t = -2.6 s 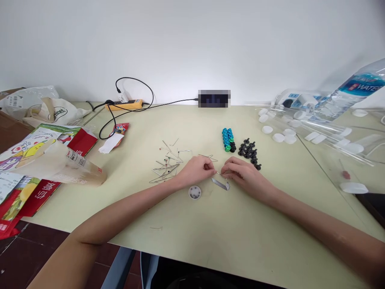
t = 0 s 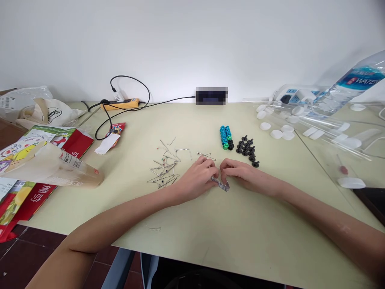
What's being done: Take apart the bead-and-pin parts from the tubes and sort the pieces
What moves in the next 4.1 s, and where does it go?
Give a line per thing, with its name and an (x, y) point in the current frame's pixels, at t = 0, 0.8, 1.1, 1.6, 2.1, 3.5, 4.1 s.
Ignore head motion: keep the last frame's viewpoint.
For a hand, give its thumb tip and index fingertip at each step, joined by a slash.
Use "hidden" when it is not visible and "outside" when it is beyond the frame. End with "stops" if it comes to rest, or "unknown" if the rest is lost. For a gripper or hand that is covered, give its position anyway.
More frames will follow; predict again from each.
thin metal pin with bead: (182, 149) (183, 147) (184, 147) (222, 166) (220, 171) hidden hidden
left hand: (219, 183)/(218, 180) (180, 148)/(182, 150) (183, 146)/(184, 148) (220, 162)/(218, 162) (216, 169)/(217, 174) (224, 189)/(219, 184) (196, 146)/(198, 146)
right hand: (233, 176)/(225, 186) (234, 173)/(226, 186) (231, 166)/(224, 174) (226, 171)/(223, 170) (228, 176)/(221, 177) (231, 176)/(227, 186) (237, 166)/(227, 174)

